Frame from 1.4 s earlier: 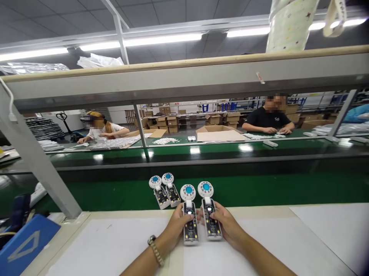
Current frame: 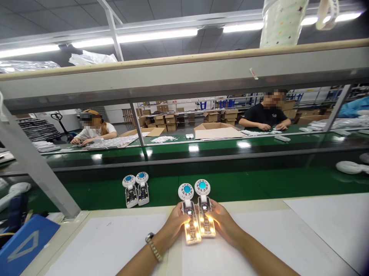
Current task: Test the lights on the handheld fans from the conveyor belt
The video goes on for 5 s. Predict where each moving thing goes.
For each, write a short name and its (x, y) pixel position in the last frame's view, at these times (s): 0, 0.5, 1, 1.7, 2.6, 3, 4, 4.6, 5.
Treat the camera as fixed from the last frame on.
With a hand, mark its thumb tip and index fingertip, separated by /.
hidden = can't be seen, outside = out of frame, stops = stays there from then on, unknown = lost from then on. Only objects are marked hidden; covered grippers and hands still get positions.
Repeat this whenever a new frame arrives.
white handheld fan with blue hub: (190, 214) (190, 214) (190, 213) (190, 214) (190, 213) (190, 214) (184, 221) (158, 189) (154, 183)
white handheld fan with blue hub: (205, 209) (206, 208) (206, 209) (206, 209) (206, 208) (205, 207) (210, 215) (217, 186) (210, 183)
left hand: (193, 219)/(193, 205) (194, 218)/(193, 204) (194, 219)/(193, 205) (193, 220)/(192, 204) (194, 223)/(192, 205) (194, 223)/(192, 205) (183, 198)/(192, 206) (162, 188)/(158, 186) (170, 200)/(171, 189)
right hand: (204, 213)/(200, 200) (204, 214)/(201, 199) (205, 213)/(201, 199) (206, 217)/(202, 200) (205, 218)/(201, 199) (206, 218)/(202, 200) (216, 194)/(205, 204) (217, 183)/(217, 183) (209, 194)/(206, 188)

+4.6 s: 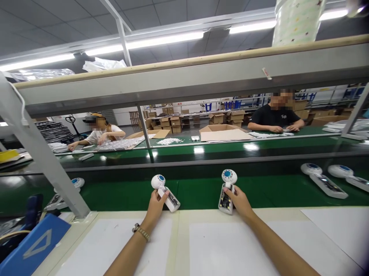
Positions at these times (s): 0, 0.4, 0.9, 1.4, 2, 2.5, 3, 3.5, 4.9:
white handheld fan with blue hub: (165, 192) (161, 187) (154, 183) stops
white handheld fan with blue hub: (227, 192) (220, 189) (205, 184) stops
white handheld fan with blue hub: (323, 181) (323, 181) (323, 181) (323, 181) (323, 181) (323, 181) (323, 181) (323, 181) (215, 179)
left hand: (168, 191)/(164, 189) (176, 204)/(178, 193) (200, 223)/(206, 215) (194, 222)/(204, 213) (187, 219)/(196, 210) (192, 223)/(199, 217) (203, 218)/(205, 215) (203, 221)/(204, 215) (203, 219)/(205, 212)
right hand: (225, 187)/(225, 188) (218, 199)/(214, 193) (202, 227)/(194, 227) (201, 227)/(193, 227) (194, 229)/(185, 218) (194, 232)/(186, 225) (209, 218)/(202, 217) (210, 207)/(208, 207) (214, 185)/(222, 181)

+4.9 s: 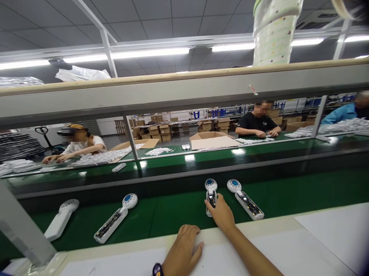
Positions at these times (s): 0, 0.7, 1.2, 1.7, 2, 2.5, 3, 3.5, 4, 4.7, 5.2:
white handheld fan with blue hub: (211, 197) (189, 243) (188, 245) (189, 246) (190, 246) (190, 246) (191, 247) (190, 246) (190, 245) (191, 246) (194, 238)
left hand: (200, 244)/(202, 235) (183, 224)/(189, 209) (180, 226)/(188, 209) (182, 225)/(188, 209) (182, 225)/(188, 209) (183, 225)/(188, 208) (182, 226)/(188, 209) (180, 225)/(188, 209) (179, 226)/(189, 209) (179, 227)/(188, 209) (174, 218)/(176, 199)
right hand: (209, 200)/(217, 194) (190, 267)/(187, 236) (191, 252)/(186, 235) (192, 253)/(186, 235) (193, 253)/(186, 235) (192, 253)/(186, 234) (193, 259)/(186, 234) (193, 259)/(186, 233) (193, 259)/(186, 234) (192, 258)/(186, 235) (197, 242)/(191, 224)

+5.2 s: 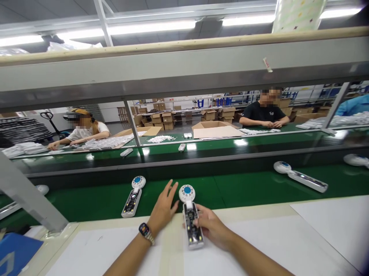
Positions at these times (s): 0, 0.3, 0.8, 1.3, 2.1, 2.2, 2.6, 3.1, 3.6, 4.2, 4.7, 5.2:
white handheld fan with blue hub: (191, 217) (217, 185) (220, 184) (101, 195) stops
white handheld fan with blue hub: (133, 197) (130, 193) (155, 186) (190, 216) (196, 228) (194, 236) (191, 239) (194, 238) (195, 240) stops
left hand: (174, 200)/(176, 183) (135, 192)/(121, 185) (157, 190)/(152, 183) (184, 203)/(185, 193) (189, 209)/(182, 190) (188, 207)/(183, 191) (189, 207)/(189, 195) stops
right hand: (194, 221)/(189, 205) (215, 189)/(221, 178) (212, 192)/(217, 183) (188, 215)/(187, 202) (194, 216)/(190, 204) (193, 225)/(186, 210) (193, 235)/(185, 215) (194, 235)/(185, 214) (194, 235)/(185, 213) (197, 242)/(185, 215) stops

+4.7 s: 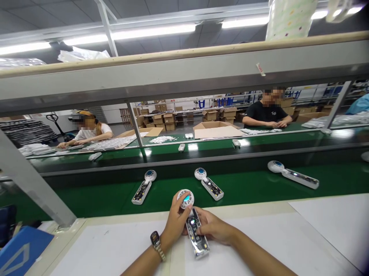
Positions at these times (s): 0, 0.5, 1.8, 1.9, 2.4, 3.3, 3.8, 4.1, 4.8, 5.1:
white handheld fan with blue hub: (194, 225) (194, 224) (213, 189) (216, 186) (213, 181) (116, 195) stops
white handheld fan with blue hub: (209, 184) (209, 184) (175, 186) (172, 187) (166, 186) (157, 185) (157, 186) (168, 196) (184, 215) (185, 216)
white handheld fan with blue hub: (293, 174) (293, 174) (293, 174) (293, 174) (293, 174) (229, 181) (220, 190) (205, 206) (202, 214) (201, 213)
left hand: (190, 204)/(190, 193) (190, 204)/(190, 193) (179, 197)/(173, 188) (179, 198)/(176, 190) (171, 195)/(170, 191) (155, 191)/(148, 186) (168, 191)/(161, 185) (182, 204)/(172, 189) (191, 212)/(189, 204) (191, 219)/(191, 205)
right hand: (197, 235)/(186, 211) (197, 236)/(186, 211) (214, 193)/(213, 180) (216, 191)/(216, 178) (216, 190)/(216, 188) (231, 189)/(236, 184) (216, 197)/(214, 188) (206, 209)/(207, 195) (207, 213)/(205, 199) (205, 212)/(205, 199)

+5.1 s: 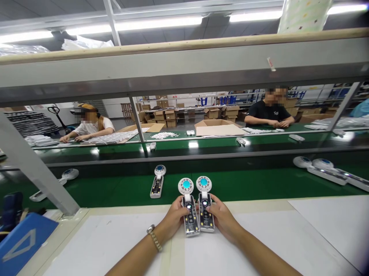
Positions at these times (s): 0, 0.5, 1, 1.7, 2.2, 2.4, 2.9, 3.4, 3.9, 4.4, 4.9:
white handheld fan with blue hub: (189, 207) (190, 207) (190, 208) (190, 208) (190, 207) (190, 207) (190, 207) (190, 207) (189, 206) (187, 212) (182, 215)
white handheld fan with blue hub: (206, 204) (207, 204) (209, 205) (209, 206) (210, 205) (211, 205) (210, 205) (210, 206) (211, 205) (215, 212) (213, 209)
left hand: (191, 213)/(192, 199) (193, 214)/(192, 199) (195, 213)/(192, 199) (194, 214)/(192, 199) (194, 216)/(191, 199) (194, 218)/(192, 198) (192, 218)/(192, 198) (192, 218)/(192, 198) (193, 217)/(192, 198) (189, 197)/(193, 201) (178, 186)/(189, 205)
right hand: (206, 207)/(206, 194) (205, 207)/(206, 194) (205, 208)/(204, 195) (206, 207)/(204, 195) (206, 211)/(204, 194) (206, 213)/(204, 194) (206, 212)/(205, 194) (205, 212)/(204, 194) (206, 213)/(205, 194) (211, 197)/(204, 200) (217, 189)/(206, 207)

